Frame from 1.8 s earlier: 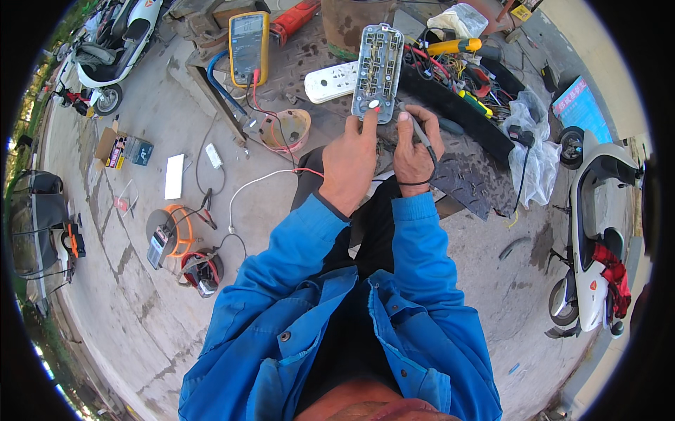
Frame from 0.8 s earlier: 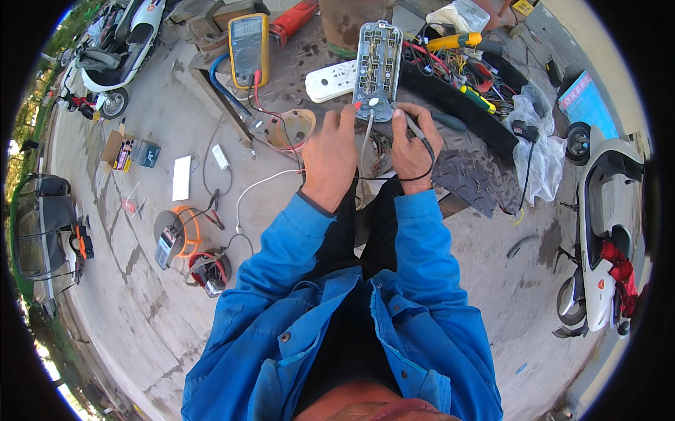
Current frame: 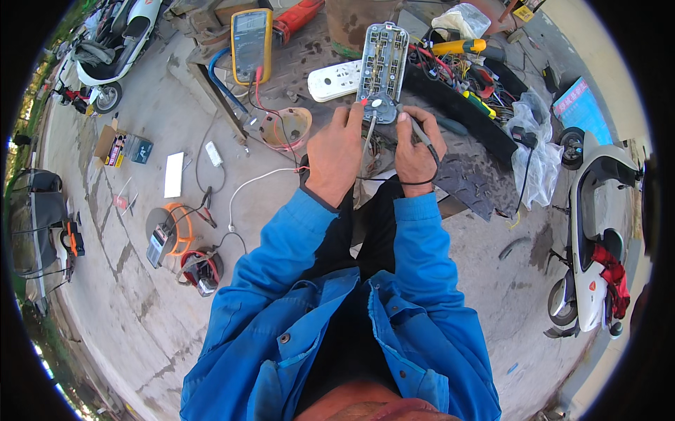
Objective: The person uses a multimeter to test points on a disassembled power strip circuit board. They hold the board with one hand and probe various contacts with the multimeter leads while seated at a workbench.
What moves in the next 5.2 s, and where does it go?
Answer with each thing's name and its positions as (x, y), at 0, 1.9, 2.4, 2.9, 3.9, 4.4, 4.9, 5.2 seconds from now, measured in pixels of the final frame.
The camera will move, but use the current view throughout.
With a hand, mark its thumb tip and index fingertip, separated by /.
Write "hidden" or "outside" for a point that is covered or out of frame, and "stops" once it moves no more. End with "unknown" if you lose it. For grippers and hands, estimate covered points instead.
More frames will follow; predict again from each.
grey multimeter probe with black lead: (420, 132) (417, 131) (417, 131) (421, 128) (425, 117) (422, 121) (427, 127) (427, 128)
left hand: (351, 129)/(359, 105) (354, 130)/(359, 107) (354, 130)/(358, 107) (353, 130)/(358, 107) (353, 130)/(358, 108) (353, 133)/(357, 109) (356, 135)/(357, 110) (358, 141)/(359, 107)
right hand: (402, 114)/(407, 110) (400, 113)/(404, 108) (400, 112)/(404, 107) (405, 111)/(410, 104) (405, 102)/(409, 96) (403, 105)/(409, 98) (408, 111)/(412, 106) (411, 112)/(417, 107)

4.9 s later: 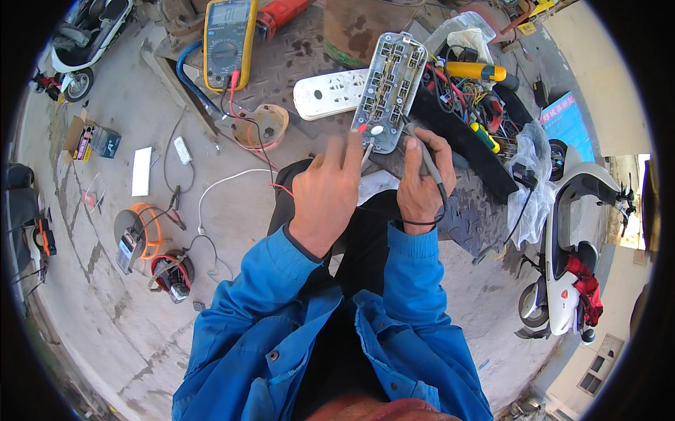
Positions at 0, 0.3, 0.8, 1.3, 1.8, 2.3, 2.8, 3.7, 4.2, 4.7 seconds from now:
red-tipped multimeter probe: (361, 131) (363, 130) (366, 131) (363, 130) (382, 109) (389, 99) (397, 89) hidden hidden (400, 46)
grey multimeter probe with black lead: (429, 162) (430, 163) (433, 165) (421, 167) (414, 160) (408, 158) (402, 158) (399, 155) stops
left hand: (347, 164)/(352, 135) (349, 170)/(355, 132) (350, 173)/(355, 133) (350, 167)/(353, 133) (365, 136)/(376, 109) (376, 128)/(375, 119) (380, 109)/(379, 101) (384, 58)/(384, 54) (386, 55)/(383, 54) (379, 54)/(382, 48)
right hand: (410, 141)/(416, 135) (414, 143)/(420, 136) (416, 146)/(423, 140) (405, 143)/(412, 134) (400, 137)/(406, 128) (396, 140)/(403, 125) (391, 139)/(400, 125) stops

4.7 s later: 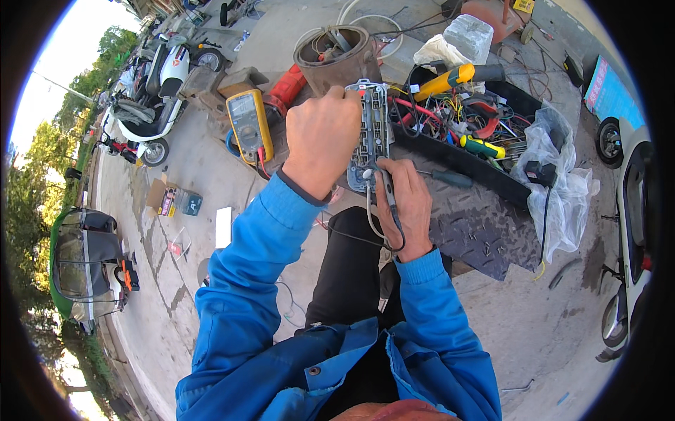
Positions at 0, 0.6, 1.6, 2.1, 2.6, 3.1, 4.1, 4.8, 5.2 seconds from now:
red-tipped multimeter probe: (360, 94) (358, 95) (360, 93) (362, 93) (364, 94) (353, 98) (374, 105) (359, 109) (337, 101)
left hand: (343, 109)/(347, 102) (343, 114)/(345, 106) (341, 107)/(346, 101) (347, 114)/(350, 104) (347, 115)/(355, 99) (337, 120)/(344, 104) (362, 122)/(364, 89) (350, 124)/(347, 99) (327, 117)/(325, 107)

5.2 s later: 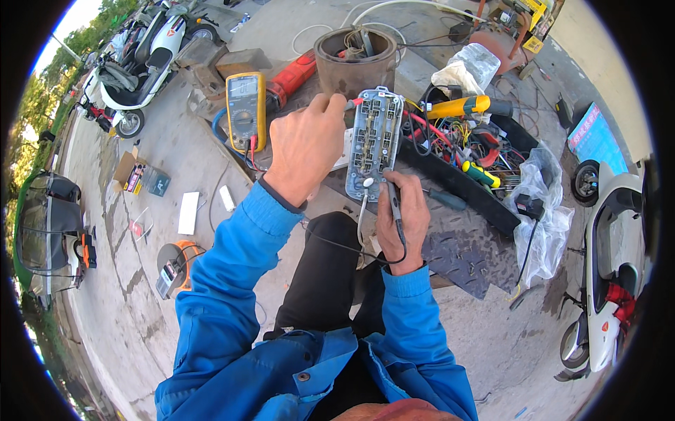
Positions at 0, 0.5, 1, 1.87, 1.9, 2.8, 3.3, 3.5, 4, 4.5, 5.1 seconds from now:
red-tipped multimeter probe: (351, 103) (364, 100) (364, 100) (374, 100) (374, 101) (363, 100) (350, 107) (351, 105) (350, 109) (342, 137) (345, 137)
left hand: (337, 117)/(337, 106) (338, 109)/(348, 96) (338, 110)/(349, 97) (348, 111)/(359, 101) (348, 112)/(359, 101) (337, 107)/(348, 95) (325, 118)/(338, 105) (326, 116)/(337, 103) (323, 125)/(338, 107) (321, 152)/(330, 138) (321, 155)/(332, 140)

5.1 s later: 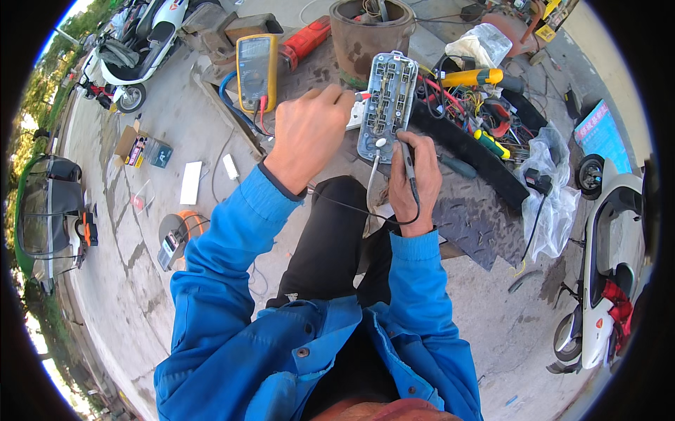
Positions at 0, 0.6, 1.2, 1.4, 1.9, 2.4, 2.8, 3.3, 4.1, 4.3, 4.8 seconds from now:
red-tipped multimeter probe: (359, 97) (353, 118) (354, 121) (354, 121) (354, 122) stops
grey multimeter probe with black lead: (408, 163) (409, 162) (409, 161) (409, 162) (409, 162) (409, 162) (411, 162) (411, 164) (402, 188) (385, 187) (384, 176)
left hand: (334, 114)/(345, 99) (329, 135)/(340, 119) (331, 139)/(341, 120) (331, 140)/(341, 121) (333, 141)/(343, 121) (333, 143)/(343, 122) (334, 140)/(345, 123) (334, 143)/(344, 123) (342, 143)/(346, 130) stops
right hand: (399, 147)/(402, 136) (398, 148)/(403, 135) (397, 148)/(402, 136) (397, 148)/(402, 136) (397, 147)/(403, 136) (398, 148)/(402, 136) (398, 147)/(403, 136) (398, 149)/(403, 137) (389, 168)/(395, 155) (374, 168)/(376, 158) (375, 158)/(376, 151)

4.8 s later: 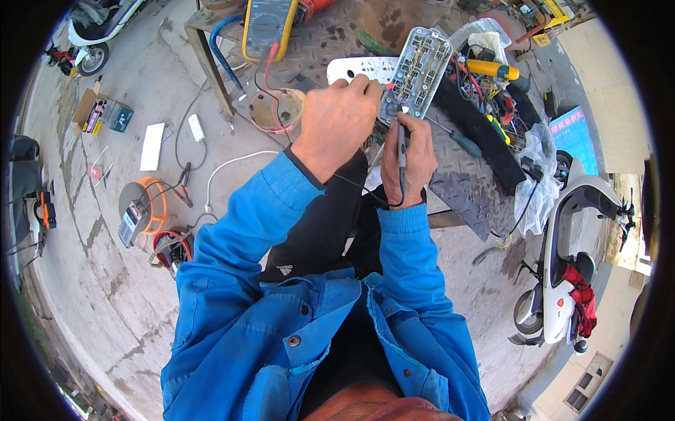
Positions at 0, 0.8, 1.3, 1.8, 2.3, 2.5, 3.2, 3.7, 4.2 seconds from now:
red-tipped multimeter probe: (385, 87) (384, 88) (384, 87) (383, 87) (383, 88) (383, 87) (360, 116) (347, 128) (388, 28)
grey multimeter probe with black lead: (402, 144) (421, 157) (427, 156) (429, 141) (429, 139) (437, 153) (424, 154) (421, 152) (413, 145)
left hand: (364, 107)/(369, 91) (362, 103)/(369, 91) (361, 104)/(368, 90) (360, 102)/(367, 91) (359, 102)/(366, 91) (359, 102)/(366, 90) (366, 128)/(359, 108) (363, 130)/(360, 122) (400, 38)/(384, 30)
right hand: (393, 125)/(399, 118) (409, 132)/(416, 129) (413, 130)/(419, 127) (412, 121)/(418, 116) (413, 119)/(418, 115) (419, 125)/(426, 120) (419, 132)/(429, 116) (415, 131)/(430, 115) (413, 132)/(426, 111)

